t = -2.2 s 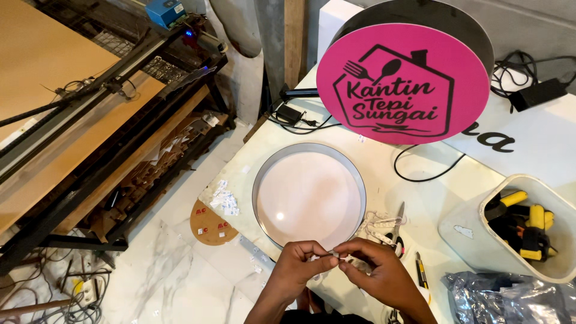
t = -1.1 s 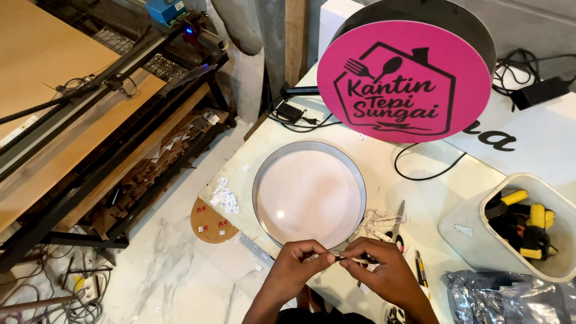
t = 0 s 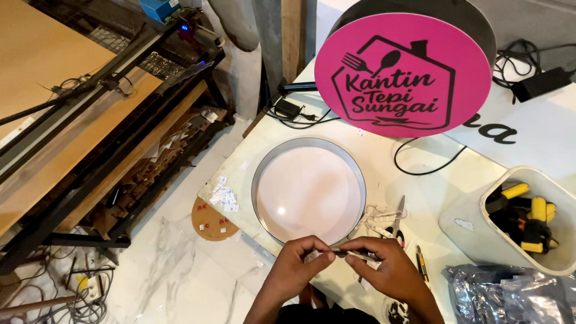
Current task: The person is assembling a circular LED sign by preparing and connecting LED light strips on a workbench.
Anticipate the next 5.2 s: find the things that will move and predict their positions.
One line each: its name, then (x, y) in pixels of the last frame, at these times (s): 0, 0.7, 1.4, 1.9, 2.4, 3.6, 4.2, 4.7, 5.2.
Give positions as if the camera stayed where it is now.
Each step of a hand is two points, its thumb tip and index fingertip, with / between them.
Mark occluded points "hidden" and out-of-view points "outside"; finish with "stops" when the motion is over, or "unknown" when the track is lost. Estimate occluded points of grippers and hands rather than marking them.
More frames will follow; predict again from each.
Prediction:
white LED module string: (373, 227) (380, 228) (386, 242) (388, 243) (387, 241) (371, 229) (371, 231) (371, 233) (376, 236)
red lighter: hidden hidden (410, 297) (411, 298) (422, 302) (368, 259) (367, 263) (360, 276) (354, 280)
left hand: (333, 253)/(331, 257) (347, 260)/(341, 266) (365, 281)/(356, 288) (358, 290)/(358, 295) (359, 287)/(357, 287) (346, 269)/(346, 272) (343, 267)/(340, 266) (340, 268)/(339, 265) (347, 276)/(344, 274)
right hand: (346, 258)/(339, 249) (359, 254)/(353, 249) outside (421, 309)/(425, 304) (427, 313)/(429, 309) (347, 261)/(348, 266) (348, 262)/(347, 264) (360, 265)/(354, 266) (358, 266)/(351, 285)

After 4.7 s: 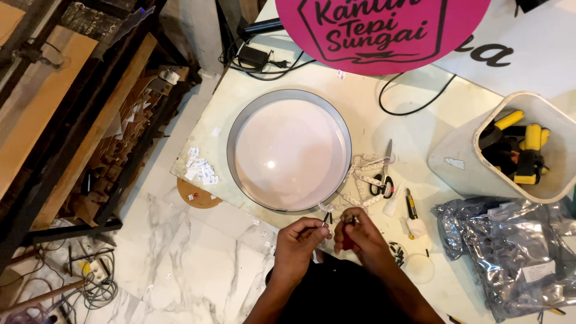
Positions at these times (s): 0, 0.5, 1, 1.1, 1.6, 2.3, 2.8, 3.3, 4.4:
left hand: (327, 230)/(326, 227) (335, 238)/(331, 236) (335, 237)/(333, 236) (335, 237)/(333, 236) (338, 238)/(336, 234) (336, 239)/(334, 237) (338, 241)/(326, 242) stops
right hand: (348, 223)/(342, 224) (346, 222)/(341, 242) (345, 222)/(335, 239) (345, 222)/(336, 238) (347, 216)/(343, 236) (346, 217)/(341, 237) (345, 220)/(338, 241) (343, 221)/(338, 241) (341, 219)/(334, 236)

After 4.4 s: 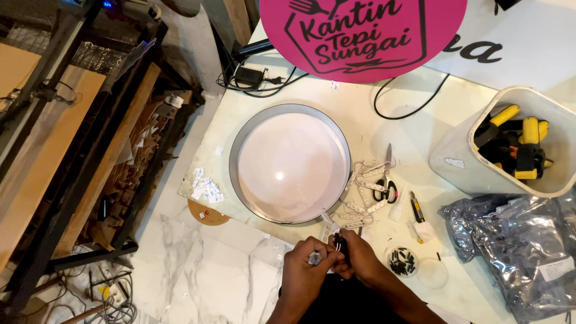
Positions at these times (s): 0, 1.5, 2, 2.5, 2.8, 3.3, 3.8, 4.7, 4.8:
red lighter: (340, 244) (330, 265) (331, 266) (332, 267) (332, 267) (338, 254) (334, 245) hidden hidden
left hand: (340, 255)/(326, 260) (318, 256)/(312, 254) (320, 257)/(313, 254) (320, 257)/(309, 255) (320, 257)/(304, 256) (319, 249)/(304, 251) (321, 242)/(310, 248) (318, 243)/(318, 236) (317, 244)/(315, 231)
right hand: (341, 230)/(336, 248) (336, 259)/(333, 259) (338, 262)/(333, 259) (340, 264)/(334, 260) (340, 264)/(336, 261) (346, 252)/(340, 253) (340, 241)/(343, 248) (381, 225)/(388, 231) (397, 231)/(404, 236)

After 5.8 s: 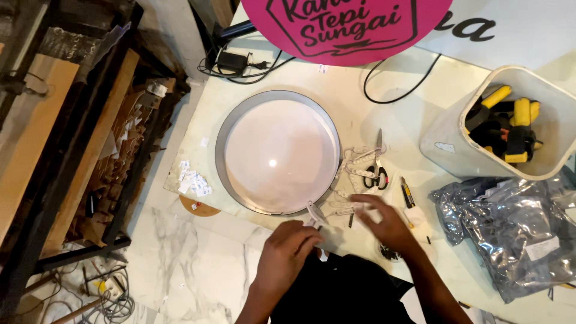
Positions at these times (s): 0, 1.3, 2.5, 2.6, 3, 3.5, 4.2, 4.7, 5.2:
white LED module string: (344, 194) (344, 208) (346, 199) (346, 201) (344, 201) (347, 198) (346, 203) stops
left hand: (318, 237)/(316, 235) (321, 236)/(323, 233) (326, 260)/(324, 265) (327, 266)/(326, 265) (307, 255)/(304, 252) (304, 247)/(301, 248) (314, 244)/(309, 237) (348, 229)/(350, 227) (335, 244)/(332, 239)
right hand: (360, 214)/(353, 201) (376, 237)/(372, 233) (347, 232)/(338, 219) (358, 204)/(354, 194) (364, 203)/(365, 193) (400, 162)/(396, 162) (566, 146)/(557, 137) (572, 162)/(566, 151) (447, 180)/(455, 172)

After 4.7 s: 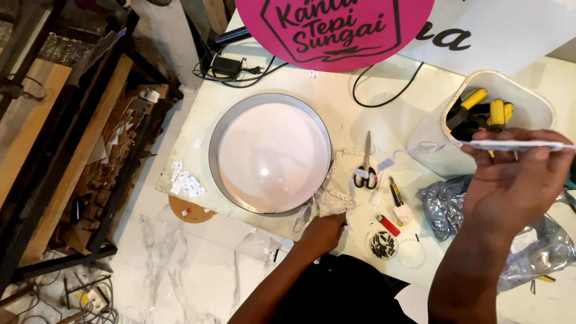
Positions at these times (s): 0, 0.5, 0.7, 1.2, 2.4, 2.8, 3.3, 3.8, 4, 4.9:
white LED module string: (337, 198) (336, 203) (336, 202) (334, 201) (324, 202) (327, 204) (331, 201) (331, 200) (333, 200) (330, 203)
black-handled scissors: (366, 167) (366, 167) (366, 167) (366, 167) (366, 167) (364, 165) (367, 165) (374, 167) (368, 173) (363, 189)
left hand: (341, 227)/(343, 225) (328, 245)/(325, 240) (322, 239)/(316, 226) (304, 236)/(298, 223) (302, 206)/(305, 210) (304, 209)/(308, 215) (302, 212)/(305, 219) (305, 211)/(307, 220) (311, 211)/(311, 220) (323, 222)/(332, 223)
right hand: (540, 145)/(535, 138) (433, 170)/(440, 163) (415, 175)/(417, 171) (374, 178)/(370, 176) (322, 216)/(318, 211) (357, 179)/(370, 171) (359, 179)/(371, 175) (364, 181)/(375, 172) (362, 185)/(367, 171) (337, 212)/(353, 191)

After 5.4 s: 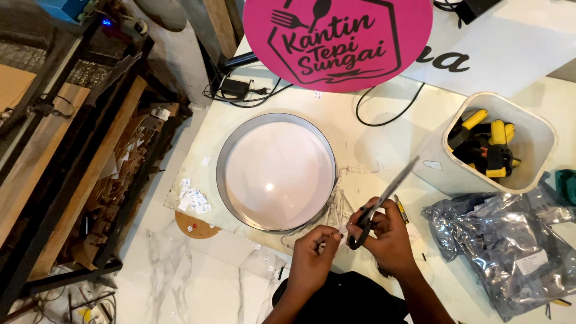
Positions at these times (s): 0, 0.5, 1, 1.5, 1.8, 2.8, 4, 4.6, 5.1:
white LED module string: (337, 218) (343, 214) stops
black-handled scissors: (375, 209) (369, 260) (370, 254) (378, 250) (379, 249) (389, 251) (406, 227) (391, 214) (363, 242)
left hand: (337, 235)/(340, 240) (337, 222)/(339, 226) (355, 228)/(357, 232) (369, 232)/(368, 238) (372, 232)/(371, 236) (382, 233)/(376, 241) (371, 230)/(367, 237) (358, 233)/(355, 233) (332, 213)/(333, 211)
right hand: (350, 230)/(367, 210) (359, 276)/(357, 251) (361, 271)/(362, 258) (367, 268)/(371, 263) (368, 267)/(373, 260) (379, 269)/(383, 266) (378, 235)/(391, 225) (364, 229)/(375, 216) (355, 262)/(353, 228)

